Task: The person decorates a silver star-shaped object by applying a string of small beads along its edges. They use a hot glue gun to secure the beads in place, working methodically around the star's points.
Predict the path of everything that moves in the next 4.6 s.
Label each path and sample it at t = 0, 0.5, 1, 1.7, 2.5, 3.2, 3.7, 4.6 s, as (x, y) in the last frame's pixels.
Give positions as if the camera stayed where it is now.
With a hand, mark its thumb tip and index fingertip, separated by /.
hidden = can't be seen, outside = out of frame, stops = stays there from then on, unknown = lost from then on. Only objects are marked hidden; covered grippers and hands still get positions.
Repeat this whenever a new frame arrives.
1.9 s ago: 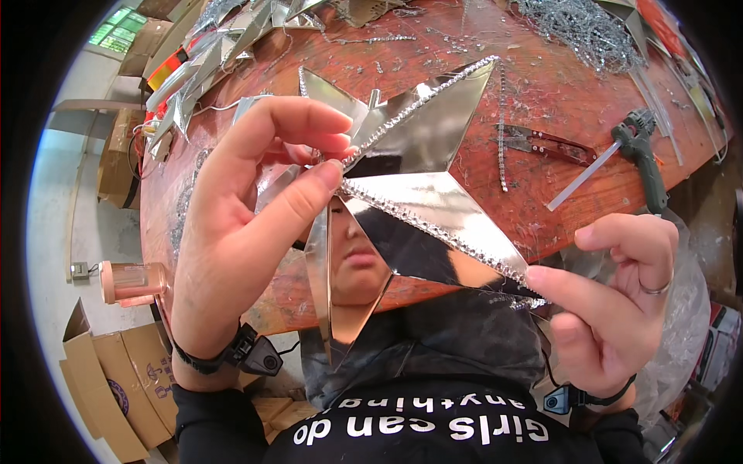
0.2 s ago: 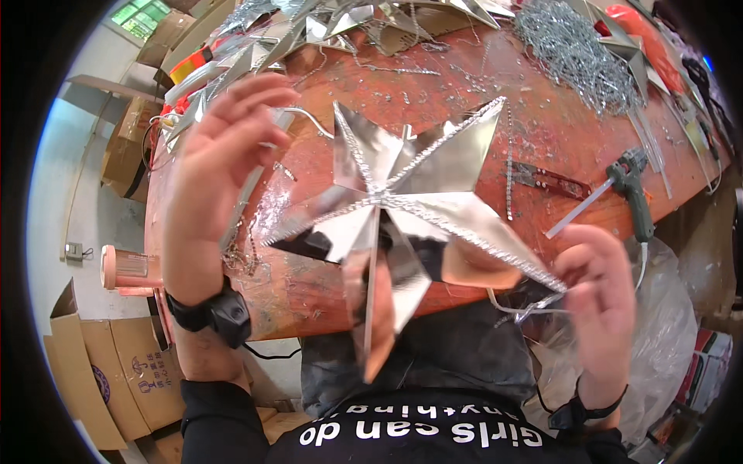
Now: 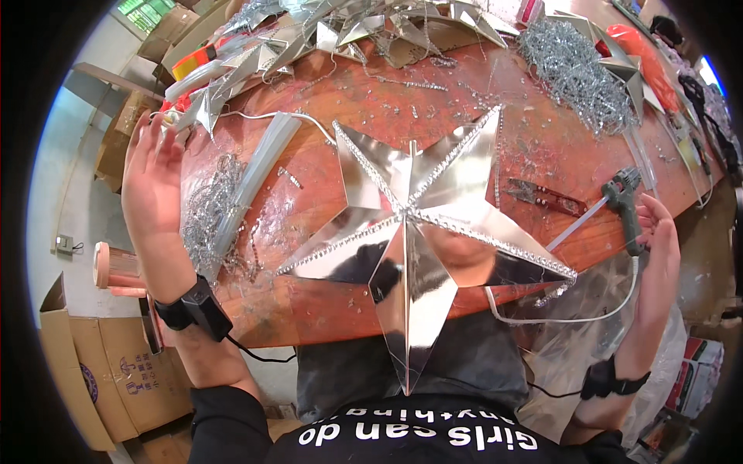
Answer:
dark green hot glue gun: (623, 202) (655, 189) (553, 218) (486, 239) (482, 253) (516, 304) (510, 339) (505, 392)
left hand: (153, 128)/(158, 111) (200, 149)/(206, 125) (272, 168)/(267, 130) (255, 171)/(246, 140) (255, 168)/(260, 130) (246, 166)/(259, 129) (240, 165)/(255, 131) (251, 166)/(258, 130)
right hand: (658, 220)/(646, 203) (652, 210)/(661, 194) (663, 422)/(620, 233) (562, 414)/(576, 242) (549, 354)/(575, 251) (537, 409)/(577, 288) (532, 420)/(577, 307) (536, 383)/(558, 350)

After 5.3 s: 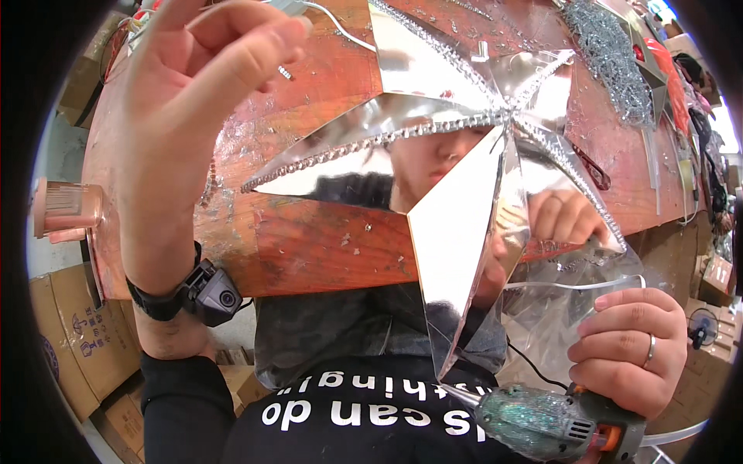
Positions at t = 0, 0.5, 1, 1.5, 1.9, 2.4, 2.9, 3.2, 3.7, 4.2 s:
dark green hot glue gun: (551, 425) (651, 188) (637, 182) stops
left hand: (265, 37)/outside (233, 53)/outside (254, 182)/(251, 136) (122, 277)/(115, 249) (116, 290)/(111, 265) (192, 371)/(335, 395) (92, 340)/(138, 353) (156, 336)/(160, 312) (177, 288)/(174, 261) (162, 303)/(142, 303)
right hand: (569, 417)/(592, 376) (644, 196)/(644, 190) (691, 230)/(700, 209) (344, 400)/(329, 383) (291, 397)/(269, 381) (281, 423)/(237, 406) (308, 455)/(250, 440) unknown

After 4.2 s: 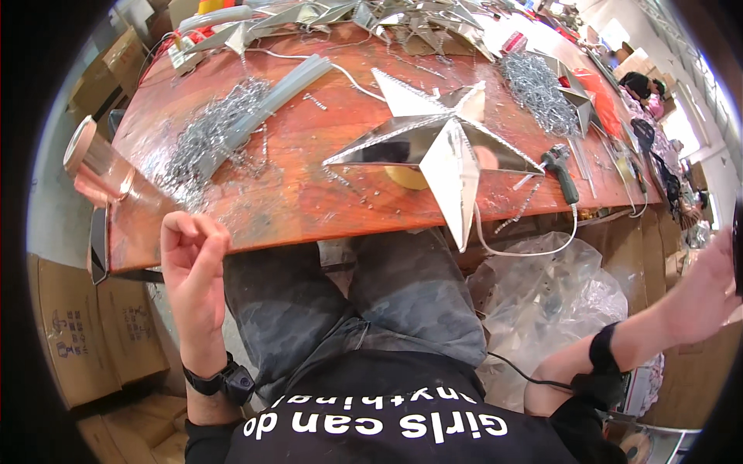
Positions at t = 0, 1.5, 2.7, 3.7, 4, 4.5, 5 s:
silver bead string: hidden (240, 202) (332, 322) (323, 339) (411, 312) (478, 184) (510, 182)
left hand: (214, 233)/(194, 230) (175, 271)/(170, 259) (98, 220)/(93, 213) (116, 249)/(129, 240) (352, 321)/(345, 322) (381, 147)/(380, 159) (447, 129)/(432, 128)

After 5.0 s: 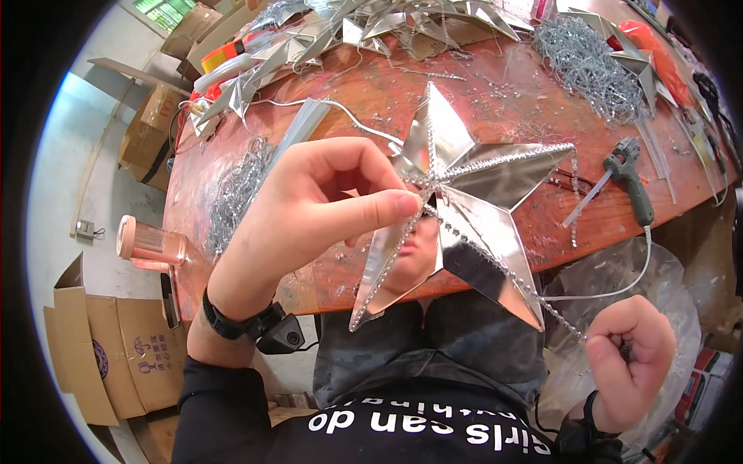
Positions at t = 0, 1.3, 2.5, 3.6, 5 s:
silver star ornament: (439, 197) (439, 197) (444, 191) (456, 205) (453, 201)
silver bead string: (505, 269) (510, 255) (513, 248) (519, 240) (518, 235)
left hand: (409, 202)/(394, 201) (414, 156)/(400, 179) (412, 214)/(417, 164) (440, 283)/(417, 182) (449, 300)/(423, 187)
right hand: (587, 345)/(596, 342) (576, 328)/(591, 319) (587, 330)/(599, 328) (598, 295)/(605, 307) (581, 248)/(574, 190)

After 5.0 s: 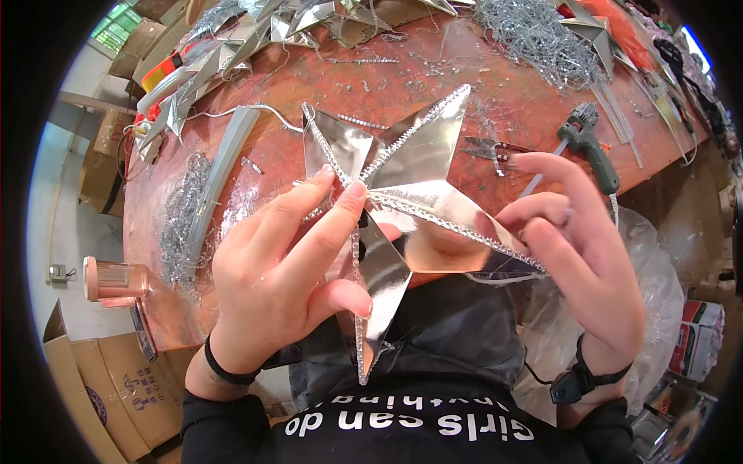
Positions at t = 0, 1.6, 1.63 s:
right hand: (536, 233)/(524, 167) (552, 273)/(552, 184) (551, 272)/(551, 184)

